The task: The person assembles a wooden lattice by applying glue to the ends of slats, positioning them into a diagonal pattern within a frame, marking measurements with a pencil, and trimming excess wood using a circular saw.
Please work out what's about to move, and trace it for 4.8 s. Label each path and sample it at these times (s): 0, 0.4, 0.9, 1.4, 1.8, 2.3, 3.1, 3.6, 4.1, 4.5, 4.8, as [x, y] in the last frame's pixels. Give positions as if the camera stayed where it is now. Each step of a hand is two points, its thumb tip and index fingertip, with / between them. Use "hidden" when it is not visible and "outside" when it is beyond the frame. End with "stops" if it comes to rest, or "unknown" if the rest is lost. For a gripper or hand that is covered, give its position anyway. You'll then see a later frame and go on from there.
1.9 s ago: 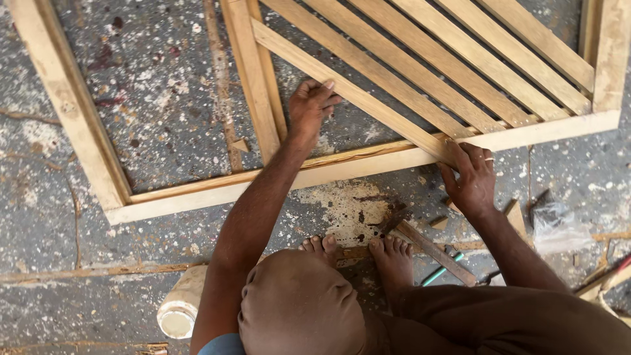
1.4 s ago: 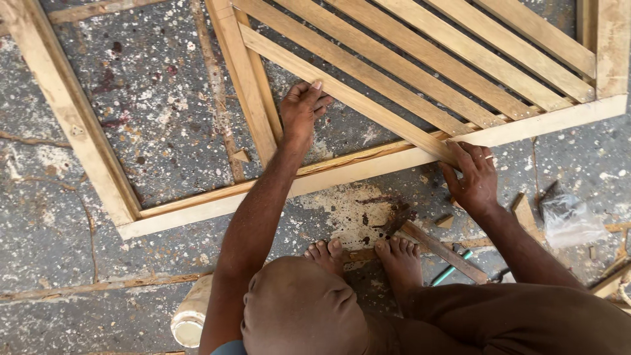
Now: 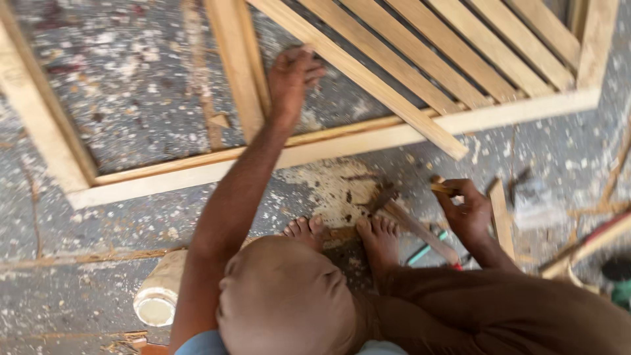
long pale wooden slat: [350, 68] [355, 61] [346, 53] [345, 48] [344, 49] [341, 48] [350, 51] [342, 56] [352, 68] [355, 68] [359, 70]
small wooden spacer block: [441, 187] outside outside outside outside outside outside stops
small triangular wooden spacer: [220, 120] [220, 120] [220, 120] [220, 120] [220, 120] [220, 120] [220, 120] [220, 120] [218, 119] [223, 121] [234, 121]
left hand: [310, 50]/[309, 50] [308, 27]/[307, 38] [317, 34]/[324, 38] [317, 27]/[323, 30] [315, 27]/[322, 31] [315, 28]/[323, 31] [312, 25]/[318, 30] [302, 26]/[305, 35] [213, 115]/[209, 97] [218, 127]/[217, 112] [235, 128]/[231, 118]
right hand: [437, 190]/[446, 184] [369, 6]/outside outside outside outside outside [343, 5]/outside [412, 121]/[414, 106] [404, 117]/[404, 104] [407, 125]/[413, 100] [387, 146]/[385, 127]

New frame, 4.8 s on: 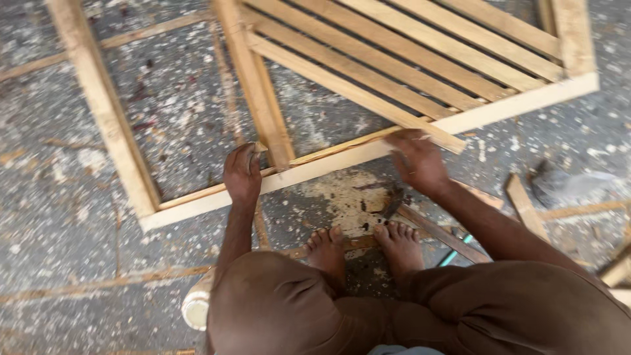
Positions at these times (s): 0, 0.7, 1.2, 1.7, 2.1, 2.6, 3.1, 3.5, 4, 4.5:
long pale wooden slat: [355, 93] [345, 90] [336, 90] [338, 90] [337, 90] [339, 91] [345, 93] [337, 87] [343, 95] [348, 98]
small triangular wooden spacer: [259, 148] [441, 126] [428, 125] [427, 124] [428, 124] [429, 125] [424, 121] stops
left hand: [262, 155]/[258, 147] [379, 144]/[380, 119] [389, 132]/[396, 114] [387, 128]/[397, 113] [389, 130]/[397, 112] [388, 127]/[398, 112] [389, 128]/[396, 111] [382, 126]/[390, 110] [373, 125]/[381, 109] [369, 124]/[381, 110]
right hand: [392, 154]/[386, 137] [448, 135]/[450, 126] [434, 134]/[439, 128] [434, 135]/[438, 128] [436, 138]/[439, 115] [430, 138]/[435, 118] [453, 125]/[457, 107] [542, 208]/[544, 201] [504, 282]/[506, 275] [448, 247]/[459, 253]

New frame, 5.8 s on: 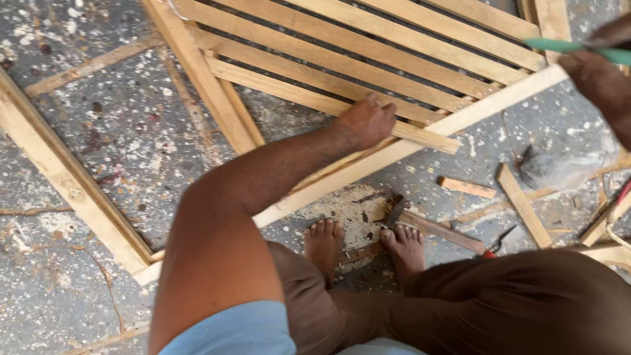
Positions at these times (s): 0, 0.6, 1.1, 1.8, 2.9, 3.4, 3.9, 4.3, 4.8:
long pale wooden slat: [330, 106] [322, 110] [326, 115] [331, 119] stops
mint green pencil: [580, 49] [461, 159] [425, 175] [414, 175] stops
left hand: [380, 123]/[376, 119] [379, 129]/[381, 120] [366, 137]/[375, 120] [364, 139]/[373, 121] stops
right hand: [538, 57]/[524, 62] [451, 145]/[455, 141] [413, 167]/[415, 160] [400, 167]/[403, 162] stops

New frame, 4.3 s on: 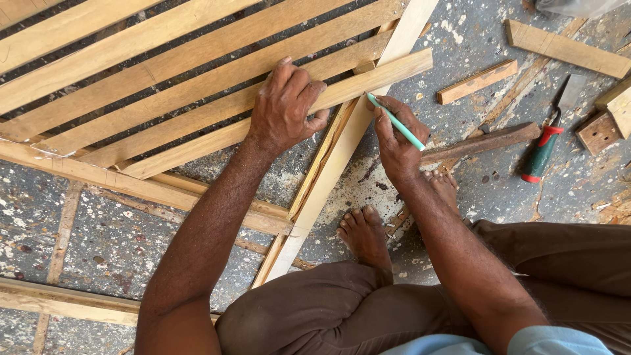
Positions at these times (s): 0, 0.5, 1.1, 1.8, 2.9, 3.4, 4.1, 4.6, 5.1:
mint green pencil: [396, 122] [396, 123] [412, 101] [408, 98] [403, 98] [404, 97] [397, 118] [394, 116] [413, 105]
right hand: [379, 111]/[378, 98] [380, 112]/[378, 101] [394, 91]/[392, 79] [392, 97]/[393, 83] [387, 96]/[391, 82] [389, 95]/[391, 81] [382, 114]/[381, 101] [380, 113]/[380, 100] [397, 97]/[391, 92]

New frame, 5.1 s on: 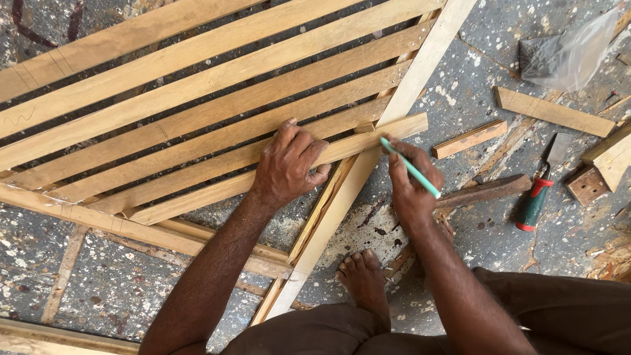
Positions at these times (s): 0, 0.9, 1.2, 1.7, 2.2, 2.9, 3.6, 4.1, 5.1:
long pale wooden slat: [280, 171] [279, 172] [279, 171] [269, 168] [265, 162] [338, 133] [397, 30] [382, 20] [374, 23]
mint green pencil: [410, 168] [402, 163] [409, 160] [546, 119] [497, 218] [484, 223] stops
short wooden offcut with angled end: [553, 111] [553, 111] [553, 111] [553, 111] [553, 111] [541, 104] outside outside outside
left hand: [326, 166]/[323, 142] [327, 165]/[323, 141] [327, 164]/[323, 141] [326, 158]/[321, 134] [315, 158]/[311, 130] [366, 129]/[359, 90] [442, 1]/outside outside outside
right hand: [395, 153]/[390, 148] [389, 151]/[390, 138] [395, 150]/[392, 139] [514, 92]/[501, 77] [435, 213]/[426, 196] [535, 119]/[547, 93] [454, 2]/outside [481, 21]/outside outside

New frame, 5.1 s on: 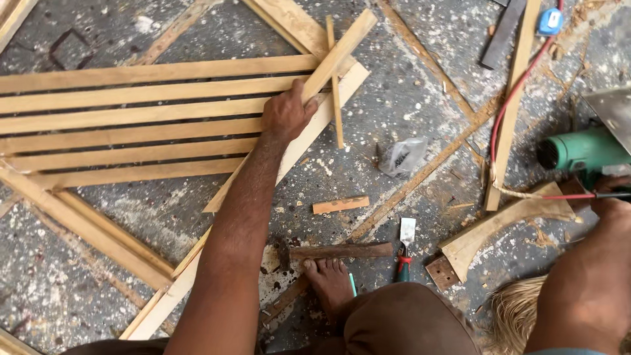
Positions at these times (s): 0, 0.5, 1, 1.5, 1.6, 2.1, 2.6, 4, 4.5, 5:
long pale wooden slat: [288, 113] [293, 113] [303, 108] [304, 116] [305, 115] [307, 123] [309, 129] stops
green circular saw: [595, 148] [588, 110] [577, 112] [471, 112] [449, 102] [411, 83] [411, 88] [412, 83] stops
left hand: [315, 99]/[297, 85] [326, 96]/[309, 77] [336, 89]/[320, 72] [333, 97]/[317, 84] [333, 97]/[318, 86] [342, 98]/[327, 86] [346, 93]/[331, 78] stops
right hand: outside/[628, 170] outside [612, 126]/[612, 128] [488, 144]/[492, 119] [466, 132]/[473, 106] [423, 109]/[429, 86] [420, 118]/[425, 94] [421, 116]/[430, 87] stops

